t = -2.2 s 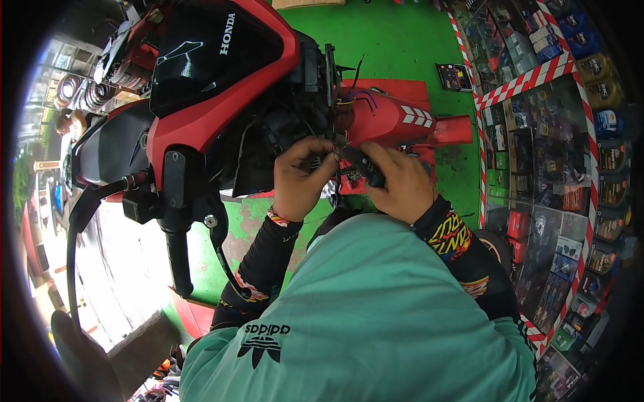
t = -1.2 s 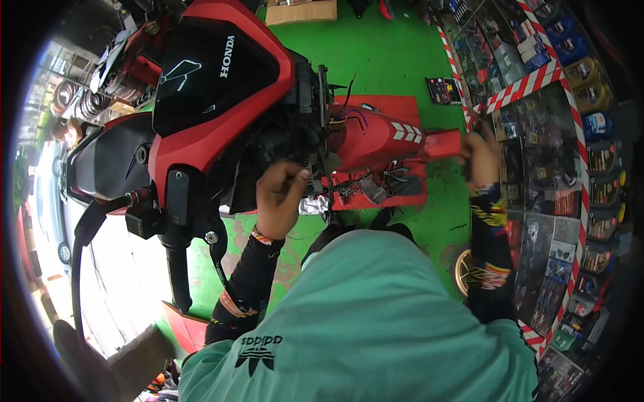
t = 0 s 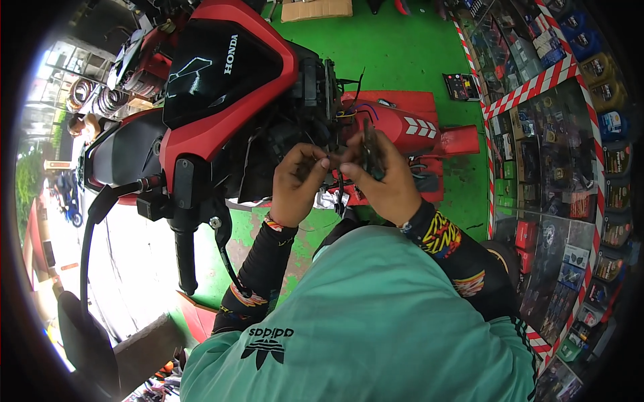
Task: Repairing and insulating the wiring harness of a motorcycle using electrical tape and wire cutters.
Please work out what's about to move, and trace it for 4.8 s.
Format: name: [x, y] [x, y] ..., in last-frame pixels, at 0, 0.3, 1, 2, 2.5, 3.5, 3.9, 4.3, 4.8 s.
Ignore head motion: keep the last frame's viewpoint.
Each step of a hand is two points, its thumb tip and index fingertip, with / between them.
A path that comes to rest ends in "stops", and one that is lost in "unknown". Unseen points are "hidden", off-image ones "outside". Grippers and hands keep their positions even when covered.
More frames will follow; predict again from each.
black wire stripper pliers: [371, 154] [367, 142] [366, 160] [346, 170] [346, 169] [344, 170] [351, 169] [487, 139] [470, 197]
left hand: [326, 163]/[324, 158] [330, 164]/[327, 161] [322, 158]/[325, 155] [318, 171]/[313, 165] [321, 173]/[313, 167] [320, 170]/[313, 166] [328, 164]/[327, 166] [327, 156]/[333, 156] [321, 160]/[317, 156]
right hand: [347, 169]/[352, 141] [336, 164]/[344, 137] [356, 177]/[357, 148] [357, 181]/[346, 152] [357, 182]/[346, 152] [355, 184]/[343, 156] [359, 189]/[349, 157] [479, 134]/[483, 126] [466, 181]/[482, 165]

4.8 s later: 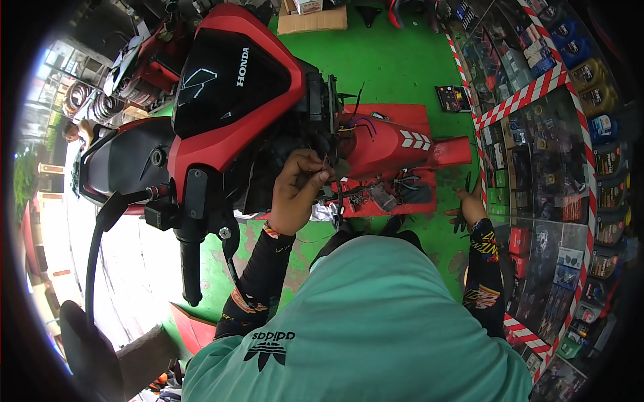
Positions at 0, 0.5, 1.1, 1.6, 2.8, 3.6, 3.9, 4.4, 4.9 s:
black wire stripper pliers: [464, 206] [437, 192] [350, 186] [348, 188] [346, 187] [345, 186] [345, 186] [345, 184] [477, 165]
right hand: [460, 191]/[475, 176] [425, 191]/[447, 158] [357, 202]/[351, 167] [354, 204]/[347, 167] [355, 201]/[346, 165] [352, 204]/[344, 165] [354, 204]/[344, 165] [353, 204]/[344, 166] [469, 154]/[475, 134]

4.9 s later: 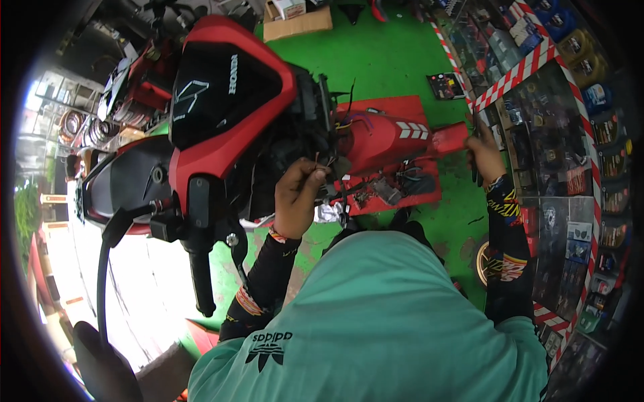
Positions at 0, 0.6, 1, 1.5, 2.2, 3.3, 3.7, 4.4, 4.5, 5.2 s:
black wire stripper pliers: [475, 151] [460, 230] [447, 216] [417, 188] hidden hidden hidden hidden hidden hidden
motorcycle harness wire lead: [318, 164] [313, 164] [298, 184] [327, 184] [322, 164] [327, 173] hidden hidden hidden hidden
long thin wire: hidden [307, 238] [307, 238] [307, 238] hidden [359, 230] [327, 264] [381, 236] [390, 231] [398, 202]
left hand: [318, 179]/[322, 181] [310, 178]/[311, 171] [302, 193]/[300, 187] [327, 194]/[326, 183] [323, 170]/[323, 163] [340, 203]/[332, 182] [300, 271]/[294, 271] [372, 244]/[337, 233] [384, 235]/[349, 218] [338, 209]/[326, 197]
right hand: [466, 141]/[470, 121] [455, 221]/[466, 216] [439, 214]/[442, 216] [416, 189]/[420, 194] [404, 196]/[405, 199] [349, 254]/[327, 243] [354, 244]/[347, 247] [385, 234]/[356, 217] [395, 227]/[375, 220] [412, 173]/[410, 173]

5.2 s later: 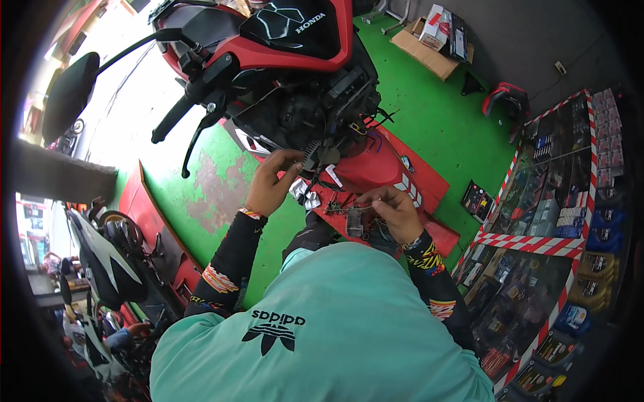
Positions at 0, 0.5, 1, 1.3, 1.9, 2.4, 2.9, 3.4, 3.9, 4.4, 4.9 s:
long thin wire: [340, 209] [340, 182] [326, 190] [327, 193] [325, 195] [327, 194] [326, 196] [322, 196] [324, 195] [325, 200] [349, 174]
left hand: [299, 171]/[301, 156] [331, 156]/[339, 149] [336, 155]/[337, 152] [333, 158]/[335, 154] [331, 156]/[333, 149] [336, 153]/[338, 150] [333, 155]/[331, 151] [331, 157]/[330, 153] [336, 156]/[333, 153] [337, 156]/[334, 154] [336, 151]/[334, 146]
right hand: [372, 203]/[371, 202] [375, 176]/[370, 179] [342, 164]/[349, 158] [342, 162]/[345, 160] [337, 163]/[341, 156] [338, 165]/[341, 163] [353, 167]/[356, 157] [345, 160]/[349, 158] [335, 171]/[341, 168] [344, 174]/[349, 173] [370, 177]/[367, 172]

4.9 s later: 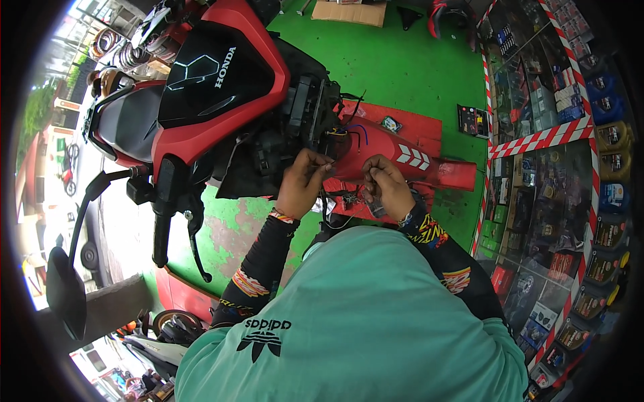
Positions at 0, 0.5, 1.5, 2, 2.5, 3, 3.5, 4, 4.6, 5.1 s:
motorcycle harness wire lead: [330, 163] [330, 162] [331, 163] [333, 166] [334, 167] [335, 168] [332, 164] [339, 165] [341, 168] [345, 162]
left hand: [327, 167]/[322, 163] [325, 167]/[321, 151] [328, 169]/[326, 149] [328, 171]/[327, 148] [329, 173]/[328, 147] [332, 174]/[332, 152] [332, 174]/[330, 159] [337, 171]/[334, 166] [341, 173]/[341, 166] [342, 167]/[347, 164]
right hand: [372, 172]/[367, 169] [361, 179]/[353, 175] [352, 181]/[352, 178] [348, 175]/[348, 169] [350, 174]/[350, 171] [350, 175]/[351, 171] [351, 174]/[351, 170] [354, 180]/[356, 172] [353, 178]/[352, 171] [361, 171]/[361, 165]

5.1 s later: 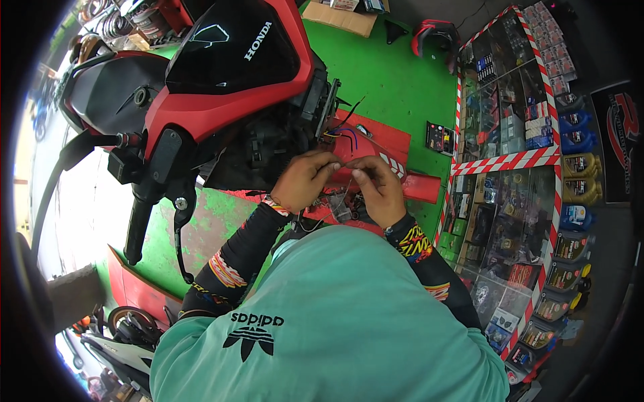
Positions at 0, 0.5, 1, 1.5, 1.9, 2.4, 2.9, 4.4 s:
motorcycle harness wire lead: [337, 164] [329, 163] [327, 162] [325, 164] [324, 166] [320, 169] [322, 169] [324, 173]
long thin wire: [346, 188] [333, 198] [331, 192] [332, 189] [333, 190] [333, 194] [334, 194] [337, 199]
left hand: [334, 169]/[339, 166] [323, 168]/[329, 156] [321, 164]/[323, 160] [320, 170]/[321, 165] [321, 171]/[322, 165] [319, 173]/[316, 166] [320, 173]/[319, 167] [322, 180]/[318, 172]
right hand: [353, 175]/[353, 169] [335, 184]/[328, 177] [337, 168]/[331, 166] [334, 164]/[330, 162] [333, 165]/[329, 163] [329, 171]/[323, 168] [330, 168]/[325, 168] [330, 171]/[328, 171]

